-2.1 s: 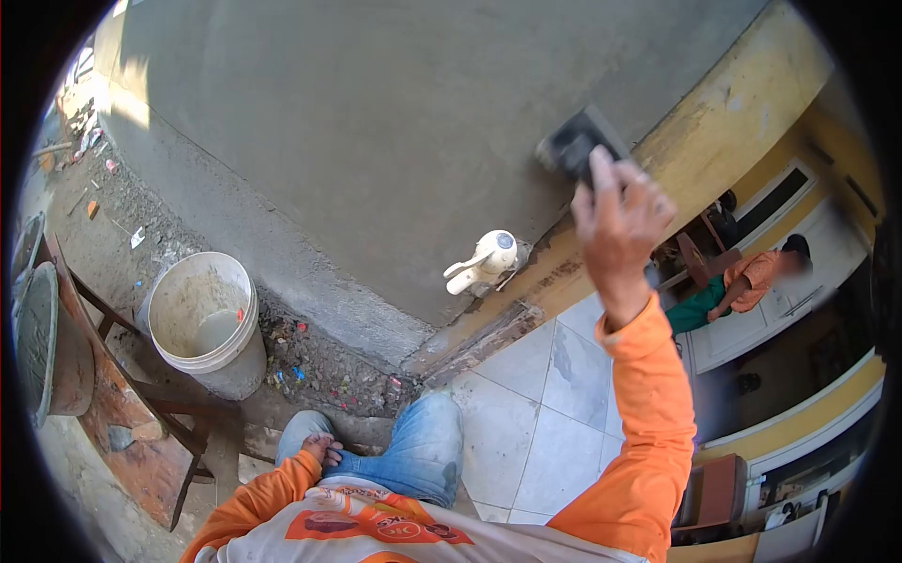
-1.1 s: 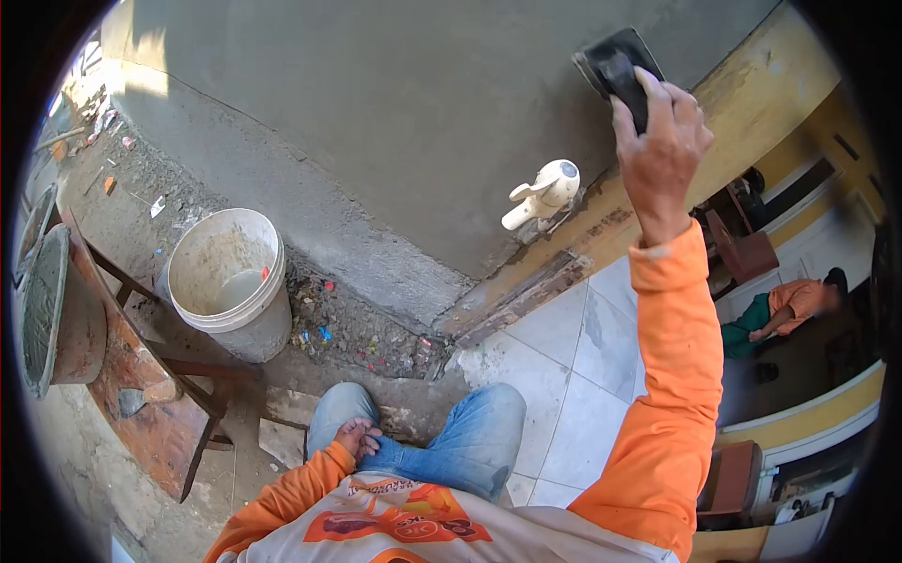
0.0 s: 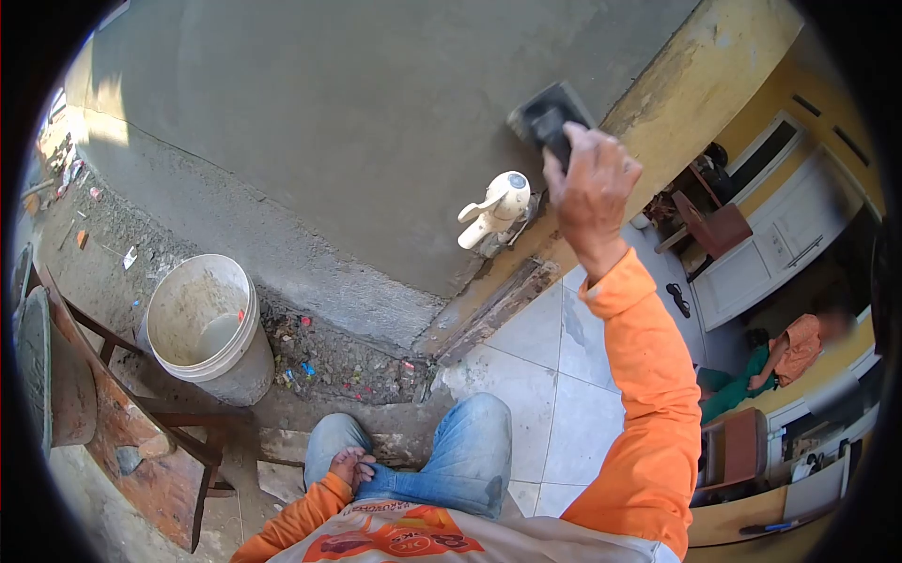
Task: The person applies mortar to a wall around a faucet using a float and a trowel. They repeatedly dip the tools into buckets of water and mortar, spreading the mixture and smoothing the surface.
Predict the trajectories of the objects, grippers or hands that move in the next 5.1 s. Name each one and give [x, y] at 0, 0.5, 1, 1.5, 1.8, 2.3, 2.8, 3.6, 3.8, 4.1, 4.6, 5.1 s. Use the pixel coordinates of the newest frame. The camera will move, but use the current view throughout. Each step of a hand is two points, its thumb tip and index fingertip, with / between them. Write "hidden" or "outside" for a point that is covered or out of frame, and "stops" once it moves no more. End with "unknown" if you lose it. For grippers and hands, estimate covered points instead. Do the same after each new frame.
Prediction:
black rectangular plastering float: [555, 124] [583, 93] [565, 116] [547, 120] [587, 48] [583, 20] [494, 81] outside [553, 153] [551, 98] [536, 141] [722, 133]
right hand: [559, 145]/[579, 115] [570, 128]/[595, 100] [556, 149]/[576, 117] [556, 145]/[567, 111] [579, 84]/[600, 61] [564, 62]/[582, 32] [510, 96]/[511, 66] outside [557, 168]/[572, 135] [566, 120]/[576, 83] [552, 142]/[560, 119] [757, 117]/[746, 103]

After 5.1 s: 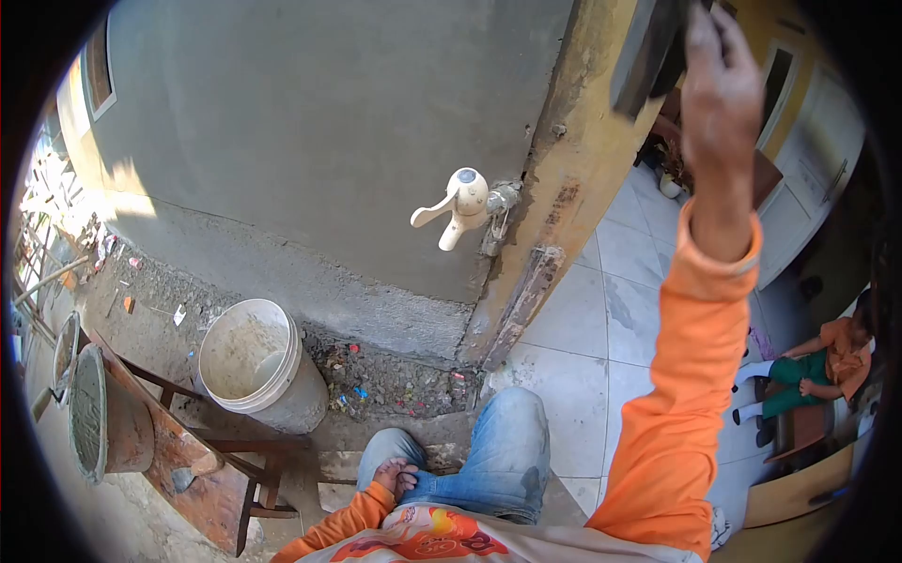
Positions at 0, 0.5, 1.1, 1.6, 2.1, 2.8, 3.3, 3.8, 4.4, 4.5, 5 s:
black rectangular plastering float: [651, 53] [549, 147] [553, 119] [645, 4] outside [668, 106] [417, 420] [427, 395] [327, 394] [279, 449] [170, 526]
small wooden-handled scraper trowel: [194, 472] [194, 472] [194, 472] [194, 472] [194, 472] [194, 472] [194, 472] [174, 479] [157, 508] [96, 457] [144, 437]
left hand: [395, 459]/[402, 459] [398, 460]/[402, 459] [398, 459]/[404, 458] [397, 456]/[404, 457] [394, 456]/[403, 458] [394, 458]/[399, 459] [271, 538]/[253, 514] [169, 432]/[153, 448] [104, 518]/[100, 499] unknown
right hand: [674, 18]/[666, 11] [566, 137]/[564, 121] [572, 104]/[570, 93] [666, 1]/outside outside [681, 108]/[660, 84] [420, 400]/[406, 406] [431, 371]/[412, 382] [327, 353]/[323, 379] [275, 391]/[276, 415] [154, 479]/[165, 488]

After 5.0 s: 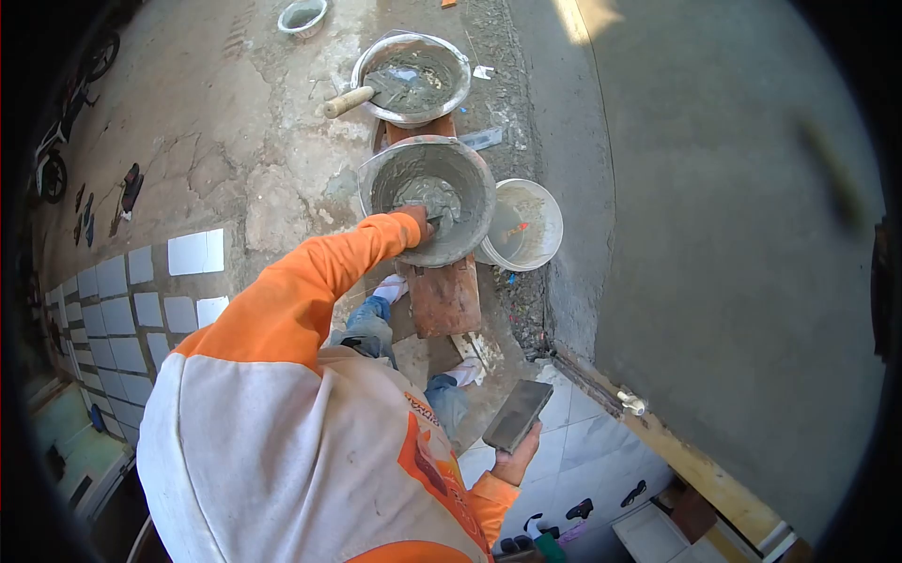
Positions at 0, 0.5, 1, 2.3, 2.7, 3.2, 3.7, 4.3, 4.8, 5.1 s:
black rectangular plastering float: [517, 415] [478, 288] [472, 284] [669, 416] [672, 391] [674, 396] [676, 418] [686, 417] [700, 430] [698, 430]
small wooden-handled scraper trowel: [434, 220] [387, 230] [418, 225] hidden hidden hidden hidden hidden hidden hidden
left hand: [423, 220]/[415, 214] [373, 218]/[394, 210] [384, 260]/[401, 234] [422, 279]/[414, 267] [424, 280]/[418, 271] [407, 275]/[404, 270] [427, 298]/[427, 287] [416, 290]/[417, 279] [407, 287]/[410, 276] [395, 277]/[397, 268]
right hand: [540, 417]/[527, 404] [511, 283]/[498, 266] [505, 283]/[487, 262] [667, 425]/[658, 430] [669, 398]/[663, 409] [669, 407]/[663, 418] [675, 422]/[667, 432] [685, 425]/[681, 436] [696, 434]/[689, 446] [693, 432]/[689, 444]

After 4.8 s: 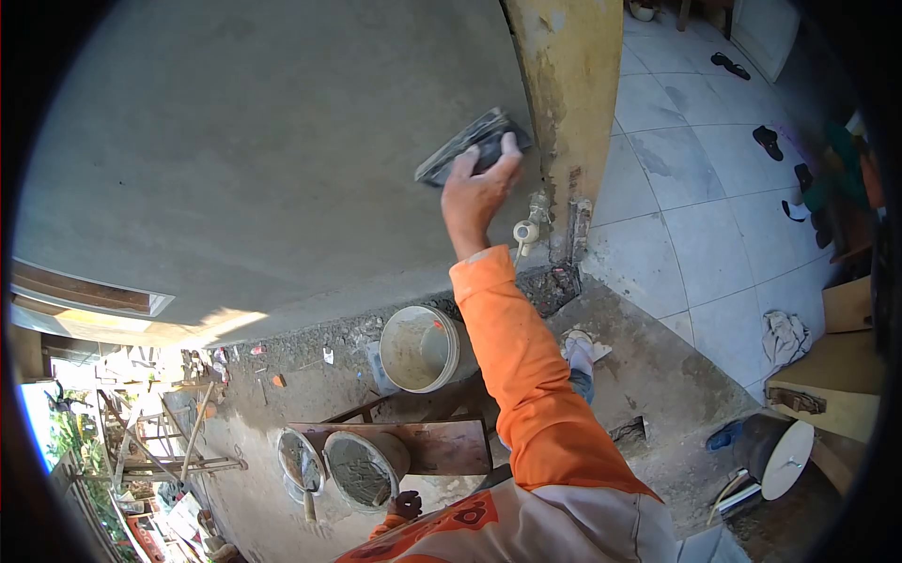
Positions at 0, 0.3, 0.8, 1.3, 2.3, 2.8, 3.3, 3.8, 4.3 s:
black rectangular plastering float: [469, 148] [473, 149] [514, 172] [509, 213] [554, 176] [577, 151] [468, 367] [446, 441] [367, 484]
small wooden-handled scraper trowel: hidden hidden hidden hidden [379, 489] [379, 489] [379, 489] [387, 477] [362, 503]
left hand: [419, 495]/[415, 489] [419, 497]/[416, 491] [424, 493]/[419, 486] [428, 489]/[424, 482] [459, 491]/[457, 486] [455, 488]/[452, 483] [381, 496]/[379, 493] [375, 488]/[375, 489] [347, 516]/[343, 506]
right hand: [480, 152]/[518, 139] [480, 160]/[514, 143] [527, 164]/[555, 162] [535, 201]/[540, 171] [559, 150]/[548, 134] [584, 123]/[575, 98] [480, 347]/[455, 355] [436, 428]/[432, 420] [359, 467]/[353, 465]

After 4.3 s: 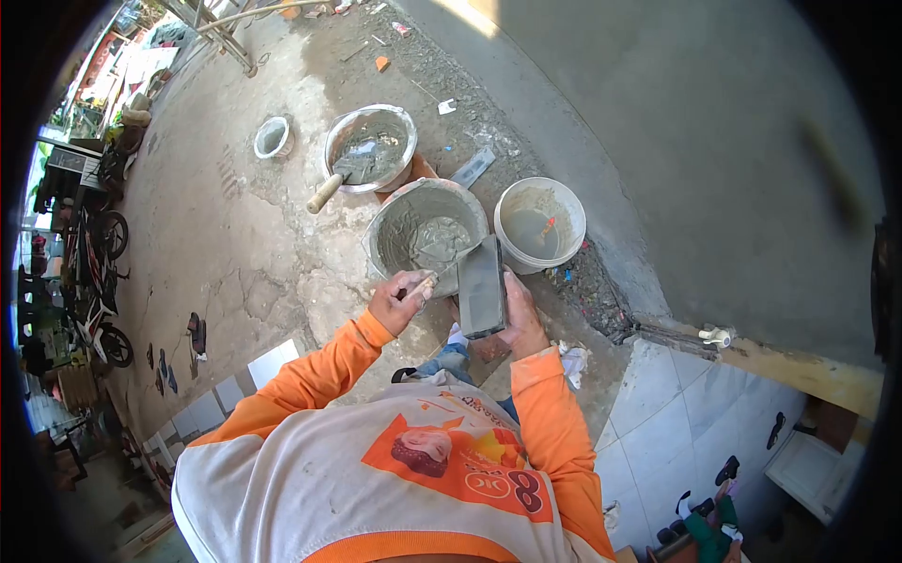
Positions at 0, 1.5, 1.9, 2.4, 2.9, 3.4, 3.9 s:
black rectangular plastering float: [481, 287] [782, 320] [771, 309] [772, 337] [747, 306] [775, 365] [749, 359]
left hand: [428, 289]/[429, 271] [423, 287]/[424, 283] [426, 290]/[428, 287] [420, 285]/[421, 282] [435, 300]/[435, 295] [479, 362]/[480, 355] [493, 372]/[491, 365]
right hand: [505, 272]/[491, 257] [782, 336]/[781, 350] [778, 323]/[781, 335] [774, 342]/[769, 354] [758, 322]/[765, 324] [778, 373]/[789, 366] [752, 365]/[764, 358]

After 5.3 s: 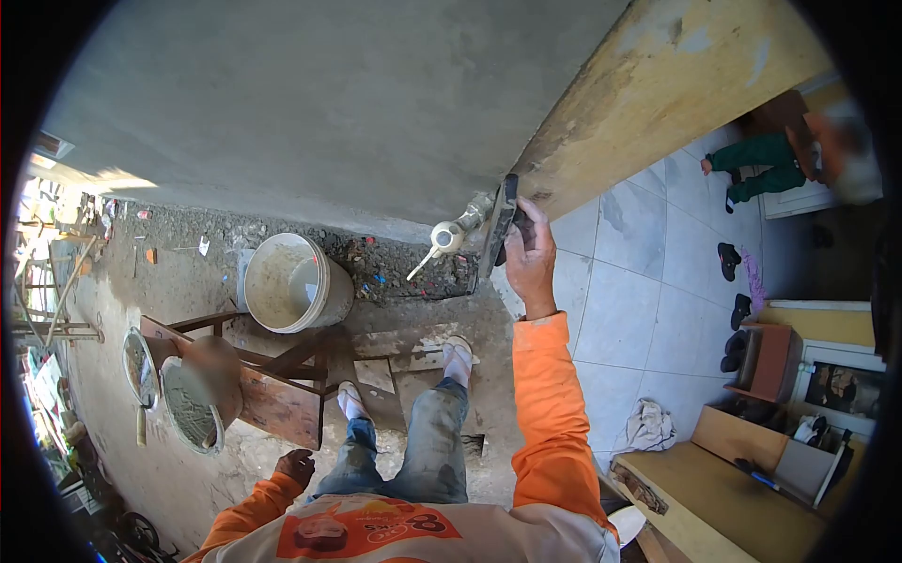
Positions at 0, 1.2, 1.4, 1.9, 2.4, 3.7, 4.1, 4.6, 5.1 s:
black rectangular plastering float: [499, 228] [342, 376] [367, 316] [386, 209] [304, 424] [427, 390] [445, 314] [446, 254] [398, 238]
left hand: [311, 458]/[310, 453] [238, 454]/[239, 445] [239, 450]/[241, 442] [227, 447]/[227, 437] [254, 467]/[256, 467] [317, 395]/[301, 372] [329, 377]/[317, 359] [325, 385]/[322, 377] [326, 380]/[325, 377]
right hand: [515, 227]/[522, 198] [381, 368]/[375, 348] [413, 333]/[419, 298] [424, 233]/[437, 201] [336, 411]/[302, 395] [447, 371]/[429, 361] [460, 303]/[452, 288] [454, 255]/[470, 250] [419, 237]/[435, 236]

